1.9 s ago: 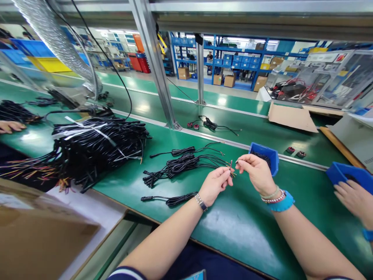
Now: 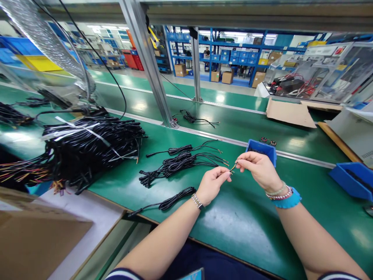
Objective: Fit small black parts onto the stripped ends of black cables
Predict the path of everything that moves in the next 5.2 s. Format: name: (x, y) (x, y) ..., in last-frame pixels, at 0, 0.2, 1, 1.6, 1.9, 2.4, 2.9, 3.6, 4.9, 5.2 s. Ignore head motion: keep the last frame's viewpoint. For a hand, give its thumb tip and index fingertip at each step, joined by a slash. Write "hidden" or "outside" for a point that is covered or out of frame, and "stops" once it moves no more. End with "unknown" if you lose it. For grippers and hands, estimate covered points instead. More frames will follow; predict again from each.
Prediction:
left hand: (231, 172)/(231, 176) (231, 173)/(231, 176) (226, 170)/(224, 173) (226, 172)/(225, 175) (228, 174)/(226, 177) (240, 185)/(244, 187) (234, 186)/(244, 176) (225, 167)/(228, 176) (230, 174)/(229, 178) (231, 175)/(229, 178)
right hand: (239, 161)/(237, 161) (239, 162)/(237, 162) (237, 160)/(235, 157) (227, 169)/(228, 160) (230, 169)/(230, 171) (217, 163)/(217, 165) (236, 187)/(233, 192) unknown

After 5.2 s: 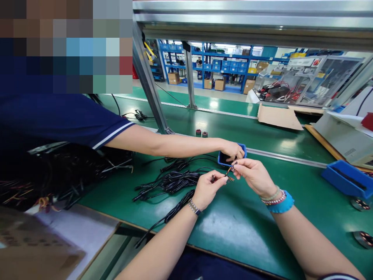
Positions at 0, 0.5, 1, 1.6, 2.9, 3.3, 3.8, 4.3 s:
right hand: (235, 167)/(232, 167) (231, 170)/(230, 172) (238, 164)/(237, 166) (238, 165)/(236, 166) (227, 172)/(228, 176) (233, 167)/(229, 166) (231, 168)/(228, 171) (228, 170)/(226, 171)

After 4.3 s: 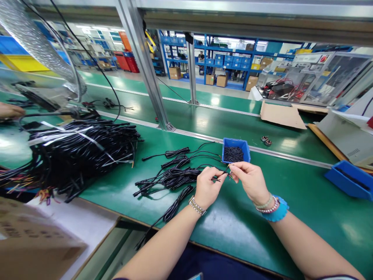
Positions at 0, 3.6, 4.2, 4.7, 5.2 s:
black coiled cable with stripped ends: (177, 204) (179, 178) stops
black coiled cable with stripped ends: hidden (190, 196) (175, 204) stops
left hand: (225, 175)/(224, 179) (240, 198)/(238, 199) (218, 164)/(217, 166) (222, 168)/(222, 171) (220, 167)/(220, 170)
right hand: (230, 168)/(228, 169) (234, 158)/(233, 159) (234, 153)/(231, 155) (225, 167)/(222, 170) (226, 159)/(223, 159)

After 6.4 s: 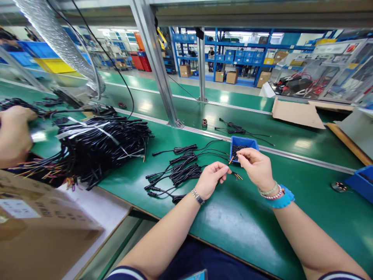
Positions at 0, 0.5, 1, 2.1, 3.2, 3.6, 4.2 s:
left hand: (228, 167)/(228, 171) (227, 166)/(225, 169) (229, 169)/(226, 171) (229, 169)/(226, 171) (225, 163)/(222, 166) stops
right hand: (239, 156)/(237, 154) (234, 157)/(233, 157) (238, 154)/(237, 156) (238, 154)/(237, 157) (234, 162)/(231, 156) (230, 166)/(222, 154) (233, 160)/(228, 159)

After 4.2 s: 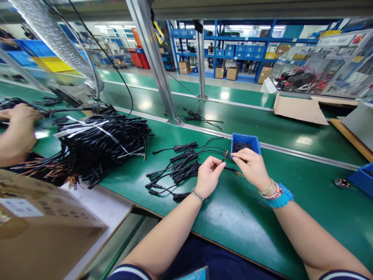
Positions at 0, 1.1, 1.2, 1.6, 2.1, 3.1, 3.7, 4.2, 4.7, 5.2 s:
black coiled cable with stripped ends: (181, 197) (181, 197) (181, 197) (181, 197) (188, 199) (183, 197) (201, 194) stops
left hand: (226, 164)/(222, 165) (225, 166)/(225, 167) (225, 165)/(224, 167) (228, 170)/(227, 172) (235, 198)/(241, 194) (236, 163)/(235, 168) (227, 156)/(228, 160) (224, 153)/(225, 158) stops
right hand: (234, 157)/(229, 156) (234, 155)/(234, 160) (233, 156)/(234, 160) (235, 161)/(232, 164) (220, 157)/(218, 157) (241, 160)/(238, 156) (232, 143)/(233, 152) (240, 152)/(237, 153) (241, 148)/(239, 150) (235, 153)/(237, 156)

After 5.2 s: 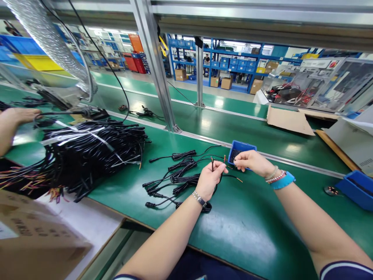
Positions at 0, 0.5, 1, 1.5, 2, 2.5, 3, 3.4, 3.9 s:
black coiled cable with stripped ends: (205, 207) (207, 207) (207, 208) (207, 207) (207, 207) (207, 207) (208, 207) (208, 207) (186, 205)
left hand: (225, 164)/(225, 168) (226, 166)/(227, 168) (230, 170)/(227, 174) (231, 171)/(228, 175) (230, 171)/(227, 175) (231, 171)/(227, 175) (231, 172)/(228, 175) (230, 172)/(227, 174) (232, 175)/(229, 178)
right hand: (235, 163)/(236, 166) (233, 167)/(232, 169) (240, 161)/(239, 163) (234, 167)/(234, 169) (240, 161)/(239, 162) (240, 161)/(238, 161) (238, 163)/(238, 163) (236, 163)/(237, 157) (234, 168)/(235, 157)

